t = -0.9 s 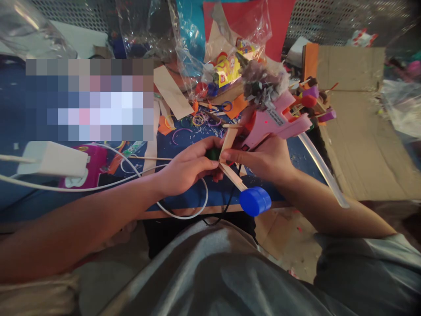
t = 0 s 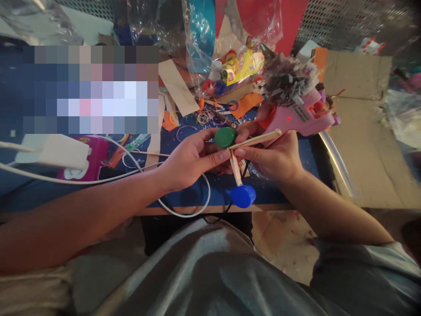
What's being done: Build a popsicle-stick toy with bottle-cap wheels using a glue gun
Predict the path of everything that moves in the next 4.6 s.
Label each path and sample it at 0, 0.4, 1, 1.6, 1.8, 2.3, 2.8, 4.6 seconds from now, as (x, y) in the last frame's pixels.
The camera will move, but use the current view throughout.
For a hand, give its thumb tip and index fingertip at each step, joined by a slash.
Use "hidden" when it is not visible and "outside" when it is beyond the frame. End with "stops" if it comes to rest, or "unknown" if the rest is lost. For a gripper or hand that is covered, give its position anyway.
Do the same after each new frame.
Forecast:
popsicle-stick scooter with blue and green bottle-cap wheels: (235, 156) (233, 156) (227, 150) (216, 132) (215, 131) (215, 145) (214, 145) (212, 155)
pink hot glue gun: (296, 110) (290, 107) (286, 106) (283, 109) (286, 109) (278, 114) (279, 114) hidden
left hand: (238, 154)/(230, 143) (236, 152)/(229, 142) (229, 150)/(218, 130) (219, 136)/(201, 121) (217, 135)/(198, 120) (228, 158)/(218, 128) (229, 151)/(219, 133) (220, 143)/(213, 143)
right hand: (233, 155)/(233, 142) (231, 154)/(236, 143) (239, 141)/(245, 127) (241, 150)/(247, 120) (239, 154)/(248, 122) (239, 166)/(245, 129) (252, 150)/(248, 124) unknown

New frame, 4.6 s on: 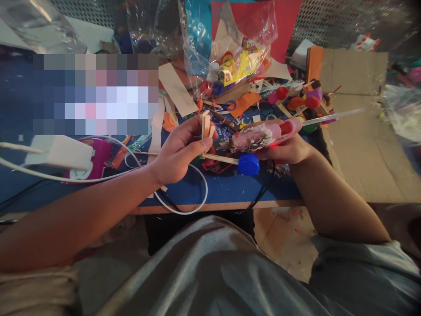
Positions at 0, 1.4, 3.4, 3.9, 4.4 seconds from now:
popsicle-stick scooter with blue and green bottle-cap wheels: (210, 153) (214, 156) (216, 163) stops
left hand: (217, 140)/(211, 141) (223, 145)/(215, 148) (221, 160)/(217, 157) (219, 164)/(217, 158) (217, 161)/(216, 157)

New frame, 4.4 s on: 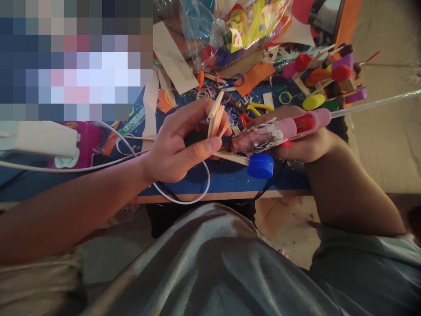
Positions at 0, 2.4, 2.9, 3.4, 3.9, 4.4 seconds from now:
popsicle-stick scooter with blue and green bottle-cap wheels: (219, 150) (217, 150) (217, 151) (217, 150) (215, 145) (215, 143)
pink hot glue gun: hidden (289, 132) (291, 130) (297, 126) (302, 124) (300, 124)
left hand: (221, 147)/(220, 142) (224, 155)/(210, 144) (227, 151)/(212, 146) (222, 152)/(213, 142) (225, 148)/(220, 135) (230, 159)/(226, 143)

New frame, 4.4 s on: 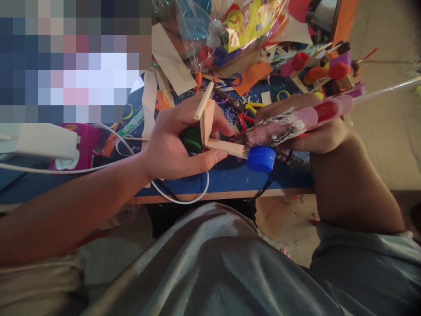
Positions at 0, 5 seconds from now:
right hand: (278, 147)/(250, 141) (324, 100)/(349, 48)

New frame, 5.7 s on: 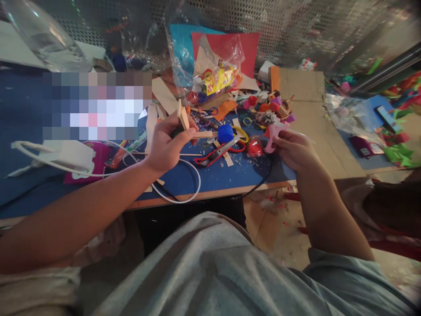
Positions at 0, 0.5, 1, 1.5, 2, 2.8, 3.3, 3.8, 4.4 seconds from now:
popsicle-stick scooter with blue and green bottle-cap wheels: (194, 133) (194, 134) (202, 141) (208, 144) (208, 141) (205, 140) (203, 138) (205, 139) (207, 137)
pink hot glue gun: (275, 134) (261, 131) stops
left hand: (195, 132)/(196, 133) (196, 135)/(196, 135) (204, 145)/(200, 141) (209, 154)/(210, 142) (211, 149)/(208, 141) (216, 155)/(201, 132) (211, 147)/(204, 127) (202, 134)/(204, 124) (202, 126)/(206, 123)
right hand: (269, 138)/(272, 133) (274, 135)/(276, 138) (207, 155)/(206, 136) (212, 152)/(212, 145) (214, 148)/(211, 146) (214, 145)/(209, 142) (215, 144)/(211, 140) (216, 144)/(214, 141) (217, 142)/(211, 138)

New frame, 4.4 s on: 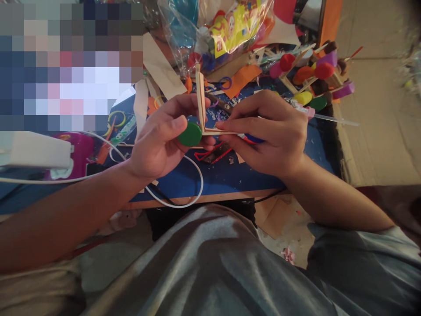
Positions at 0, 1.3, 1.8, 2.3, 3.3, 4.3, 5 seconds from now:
popsicle-stick scooter with blue and green bottle-cap wheels: (207, 129) (214, 127) (213, 131) (208, 137) (211, 138) (209, 136) (220, 127)
left hand: (193, 115)/(206, 106) (219, 140)/(217, 125) (202, 115)/(217, 126) (210, 127)/(206, 129) (215, 130)/(211, 125) (212, 125)/(206, 125) (214, 146)/(219, 134)
right hand: (223, 136)/(214, 130) (221, 134)/(212, 131) (220, 139)/(208, 134) (214, 141)/(210, 140) (217, 143)/(211, 137) (215, 141)/(210, 134) (239, 113)/(232, 87)

